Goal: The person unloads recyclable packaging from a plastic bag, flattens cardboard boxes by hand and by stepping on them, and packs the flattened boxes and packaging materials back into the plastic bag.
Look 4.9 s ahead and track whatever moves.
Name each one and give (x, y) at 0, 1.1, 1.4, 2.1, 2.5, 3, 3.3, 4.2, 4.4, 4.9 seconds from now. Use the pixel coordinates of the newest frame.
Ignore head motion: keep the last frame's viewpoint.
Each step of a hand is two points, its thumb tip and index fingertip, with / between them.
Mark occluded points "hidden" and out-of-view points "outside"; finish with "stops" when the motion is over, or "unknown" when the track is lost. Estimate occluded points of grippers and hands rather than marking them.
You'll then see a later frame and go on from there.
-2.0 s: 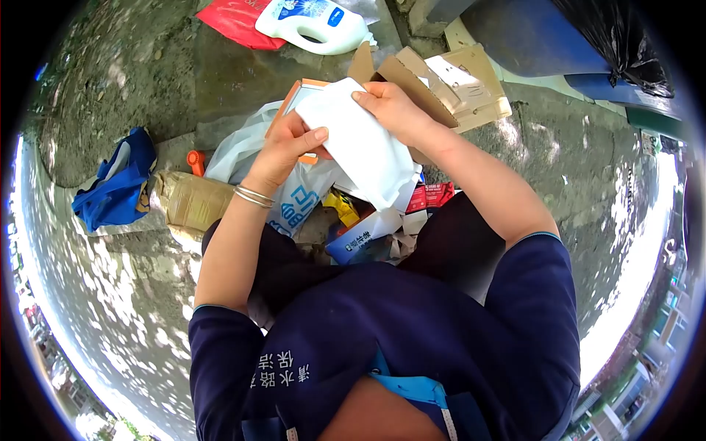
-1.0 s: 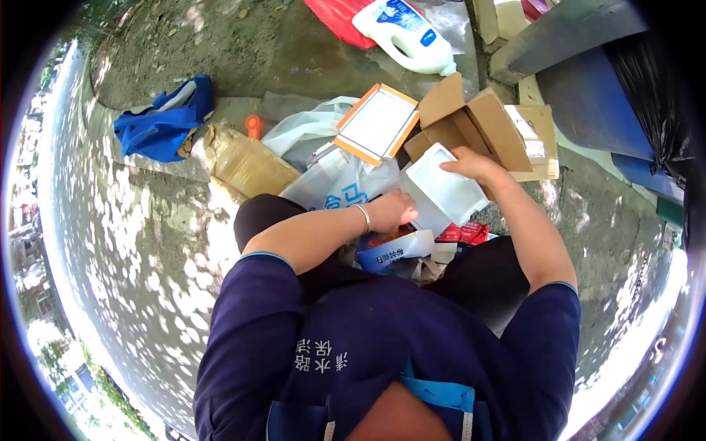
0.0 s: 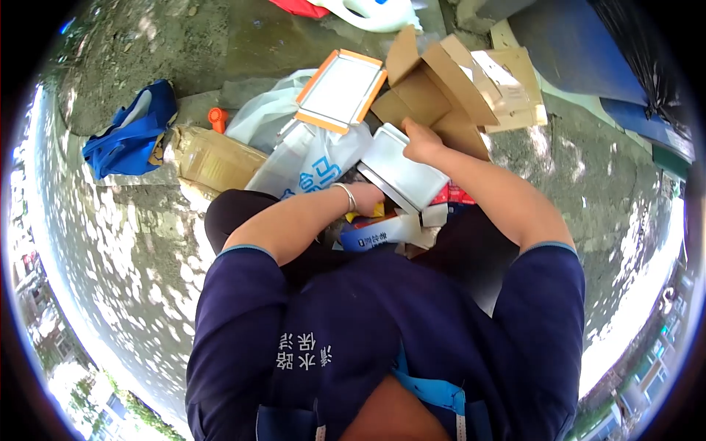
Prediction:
white packaging tray: (406, 163) (333, 57) (241, 127) (243, 174) (235, 167) (243, 182) (253, 183) (244, 182) hidden hidden
flattened white carton: (386, 183) (289, 56) (196, 133) (210, 182) (192, 179) (212, 188) hidden hidden hidden hidden
flattened orange and white carton: (340, 90) (301, 17) (206, 114) (220, 168) (205, 154) (212, 186) (230, 185) (223, 180) hidden hidden
white plastic bag with blue lettering: (298, 138) (298, 138) (289, 161) (263, 176) (269, 181) (262, 182) (281, 175) (277, 179) (273, 175) (303, 186)
crumpled brown cardboard with shipping label: (180, 149) (180, 149) (180, 149) (180, 149) (180, 149) (180, 149) (180, 149) (181, 206) (178, 198) (198, 146)
left hand: (368, 211)/(373, 207) (174, 161)/(172, 175) (178, 184)/(177, 183) (131, 225)/(135, 226) (134, 216)/(136, 218) (131, 214)/(130, 213) (186, 132)/(170, 121) (161, 228)/(157, 228) (166, 217)/(164, 212) (180, 175)/(169, 163)
right hand: (409, 145)/(407, 131) (336, 51)/(345, 35) (251, 116)/(252, 103) (256, 170)/(249, 162) (246, 167)/(239, 153) (256, 183)/(249, 174) (264, 188)/(258, 180) (269, 180)/(260, 170) (255, 206)/(247, 198) (332, 121)/(317, 100)

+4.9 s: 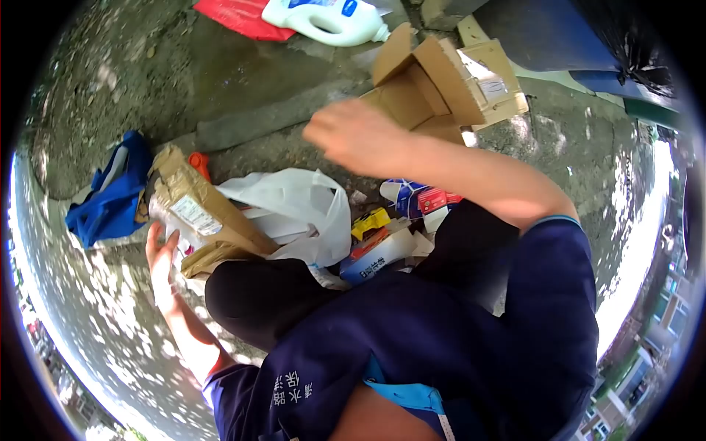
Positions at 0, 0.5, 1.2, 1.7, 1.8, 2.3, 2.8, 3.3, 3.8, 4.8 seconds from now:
brown cardboard box with open flaps: (425, 90) (393, 91) (347, 119) (347, 128) (361, 134) (368, 183) (400, 156) (400, 159) (396, 158) (368, 140)
left hand: (173, 232)/(158, 221) (379, 163)/(364, 99) (404, 132)/(384, 120) (359, 88)/(354, 91) (359, 93)/(356, 94) (351, 118)/(344, 119) (364, 158)/(346, 149) (383, 168)/(374, 165) (406, 163)/(399, 164) (326, 55)/(318, 63)
right hand: (332, 154)/(313, 134) (431, 54)/(440, 24) (373, 61)/(381, 64) (380, 73)/(385, 25) (371, 97)/(366, 49) (386, 173)/(380, 160) (360, 121)/(369, 113) (369, 125)/(371, 118) (367, 122)/(361, 118) (382, 104)/(372, 103)

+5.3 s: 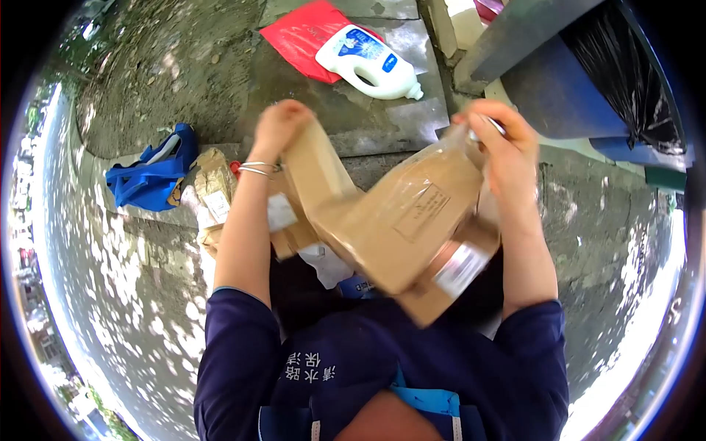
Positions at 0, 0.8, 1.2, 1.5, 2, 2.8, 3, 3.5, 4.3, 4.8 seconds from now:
brown cardboard box with open flaps: (386, 220) (361, 225) (299, 147) (297, 104) (439, 167) (425, 107) (402, 73) (355, 88) (413, 98) (390, 103)
torn strip of brown packing tape: hidden hidden (329, 250) (412, 132) hidden hidden hidden hidden hidden hidden
left hand: (307, 113)/(304, 112) (380, 172)/(374, 170) (251, 111)/(253, 119) (255, 78)/(251, 89) (422, 142)/(410, 118) (372, 113)/(375, 103) (362, 98)/(363, 77) (269, 91)/(267, 73) (354, 122)/(362, 119) (393, 133)/(375, 109)
right hand: (472, 120)/(472, 114) (373, 190)/(364, 185) (383, 326)/(367, 326) (465, 172)/(463, 120) (428, 160)/(427, 159) (499, 119)/(500, 117) (431, 85)/(434, 78) (426, 72)/(406, 86) (458, 56)/(482, 57) (399, 90)/(407, 52)

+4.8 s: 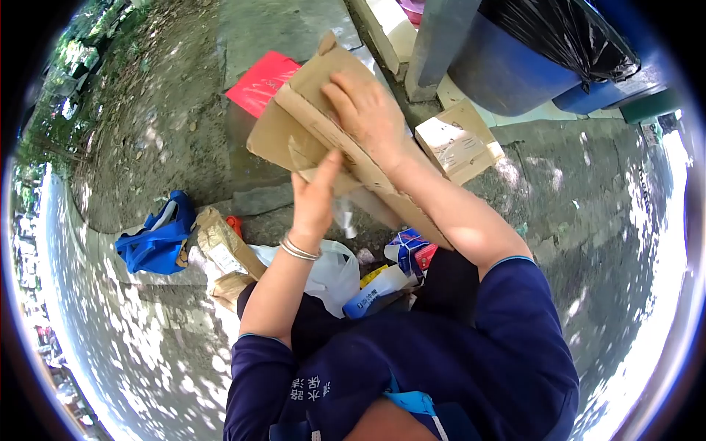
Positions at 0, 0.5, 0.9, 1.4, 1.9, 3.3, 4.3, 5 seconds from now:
brown cardboard box with open flaps: (331, 132) (306, 133) (289, 136) (282, 129) (273, 116) (250, 246) (260, 298) (256, 297)
white plastic bag with blue lettering: (329, 276) (329, 276) (329, 276) (329, 276) (329, 276) (318, 296) (329, 302) (315, 298)
left hand: (338, 156)/(324, 141) (242, 142)/(265, 125) (225, 149)/(242, 140) (234, 152)/(267, 135) (230, 154)/(234, 141) (256, 316)/(244, 296) (213, 328)/(197, 316) (209, 298)/(183, 278)
right hand: (337, 119)/(331, 87) (308, 187)/(290, 144) (378, 75)/(385, 55) (332, 145)/(334, 94) (373, 97)/(344, 95) (300, 244)/(294, 235) (311, 286)/(309, 279) (304, 293)/(308, 286)

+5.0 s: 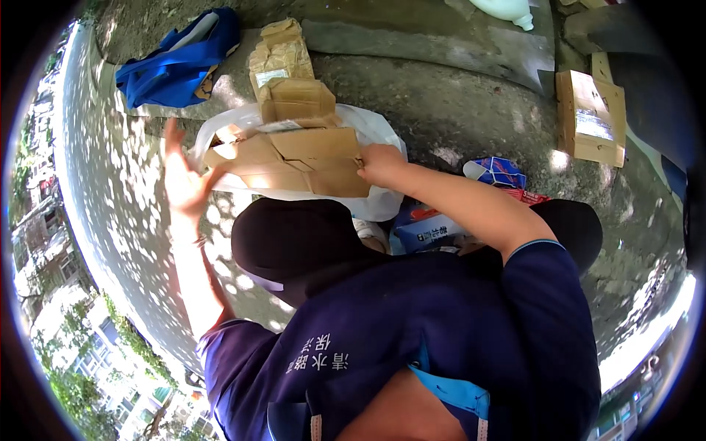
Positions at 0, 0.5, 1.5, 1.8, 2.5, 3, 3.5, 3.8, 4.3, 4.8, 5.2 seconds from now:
brown cardboard box with open flaps: (292, 162) (322, 156) (327, 160) (333, 163) (337, 141) stops
taped cardboard box with torn opening: (591, 118) (591, 118) (591, 118) (591, 118) (591, 118) (591, 118) (591, 116) (594, 124) (543, 112) (522, 110) (537, 123)
white plastic bag with blue lettering: (370, 187) (365, 168) (381, 144) (382, 147) (386, 168) stops
blue and white plastic pouch: (428, 230) (428, 230) (428, 230) (428, 230) (419, 235) (553, 181) (526, 210) stops
blue plastic cap: hidden hidden hidden hidden hidden hidden hidden hidden (536, 119) (536, 119) (521, 113)
left hand: (225, 157)/(192, 123) (275, 158)/(270, 144) (293, 164)/(288, 149) (298, 156)/(289, 144) (257, 141)/(245, 124) (411, 200)/(424, 161) (444, 169)/(455, 144) (469, 168)/(488, 138) (504, 167)/(526, 148) (475, 127)/(485, 123) (487, 146)/(486, 143)
right hand: (358, 175)/(365, 167) (400, 186)/(394, 177) (352, 189)/(356, 188) (394, 226)/(395, 211) (440, 237)/(423, 214) (578, 175)/(559, 138) (615, 131)/(628, 133) (607, 146)/(608, 123) (595, 155)/(602, 154) (530, 159)/(547, 152) (497, 126)/(496, 118)

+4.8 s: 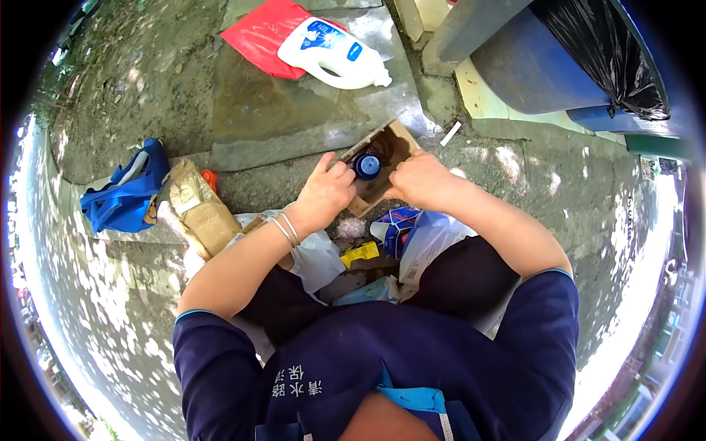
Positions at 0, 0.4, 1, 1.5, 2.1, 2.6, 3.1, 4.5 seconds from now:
taped cardboard box with torn opening: (377, 165) (396, 169) (373, 171) stops
white plastic bag with blue lettering: (309, 257) (309, 257) (309, 257) (307, 235) (296, 265) (301, 252) stops
blue plastic cap: (367, 166) (348, 172) (314, 183) (217, 271) hidden hidden hidden hidden
red SK-II bag: (265, 37) (265, 37) (265, 37) (265, 37) (265, 37) (271, 28) (265, 73) (333, 80)
left hand: (340, 198)/(347, 191) (360, 207)/(360, 205) (186, 243)/(174, 245) (203, 268)/(200, 271) (163, 275)/(167, 267) (173, 298)/(162, 291) (218, 157)/(188, 97) (299, 105)/(262, 68)
right hand: (393, 201)/(408, 188) (375, 185)/(376, 178) (337, 188)/(316, 167) (233, 278)/(217, 265) (211, 229)/(203, 218) (283, 74)/(283, 66) (324, 64)/(309, 67) (394, 102)/(396, 74)

